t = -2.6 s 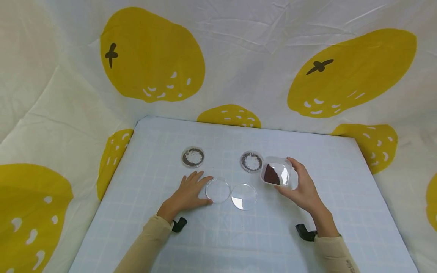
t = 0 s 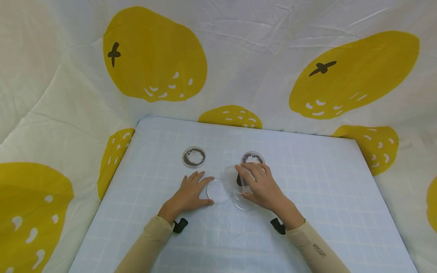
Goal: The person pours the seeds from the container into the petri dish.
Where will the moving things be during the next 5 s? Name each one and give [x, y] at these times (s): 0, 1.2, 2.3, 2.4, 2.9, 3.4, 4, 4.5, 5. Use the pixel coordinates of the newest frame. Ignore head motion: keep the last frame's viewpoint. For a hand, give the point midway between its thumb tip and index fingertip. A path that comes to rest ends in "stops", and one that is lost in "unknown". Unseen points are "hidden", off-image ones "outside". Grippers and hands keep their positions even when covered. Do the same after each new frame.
clear square plastic seed container: [236, 180] [231, 180] [230, 176] stops
right hand: [238, 183] [231, 183] [228, 184] [228, 183] [227, 184] [227, 184] [226, 184] [226, 184] [229, 182]

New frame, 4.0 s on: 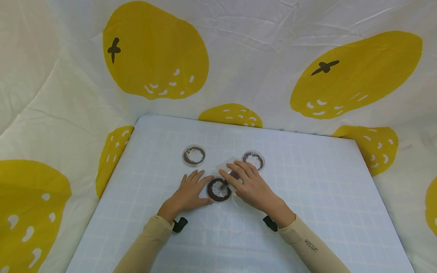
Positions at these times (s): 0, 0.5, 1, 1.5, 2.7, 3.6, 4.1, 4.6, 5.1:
clear square plastic seed container: [229, 174] [229, 174] [229, 176] [233, 177] [244, 172] [259, 167] [277, 164] [292, 163] [296, 164]
right hand: [227, 184] [227, 183] [230, 181] [235, 179] [249, 173] [264, 169] [284, 166] [299, 165] [305, 164]

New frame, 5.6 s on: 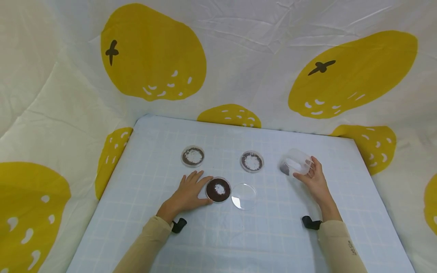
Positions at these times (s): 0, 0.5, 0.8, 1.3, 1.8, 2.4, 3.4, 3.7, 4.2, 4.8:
right hand: [306, 165] [317, 164] [305, 166] [273, 180] [265, 187] [256, 197] [251, 198] [250, 198] [250, 194] [247, 190]

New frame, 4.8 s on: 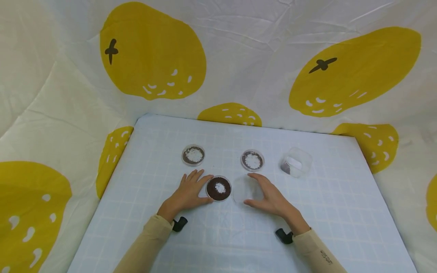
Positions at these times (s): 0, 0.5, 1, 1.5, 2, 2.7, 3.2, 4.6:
clear round petri dish lid: [243, 190] [241, 189] [236, 187] [232, 186] [228, 187] [221, 186] [219, 187] [216, 188]
right hand: [247, 189] [242, 187] [236, 186] [228, 185] [223, 186] [218, 186] [214, 186] [212, 188]

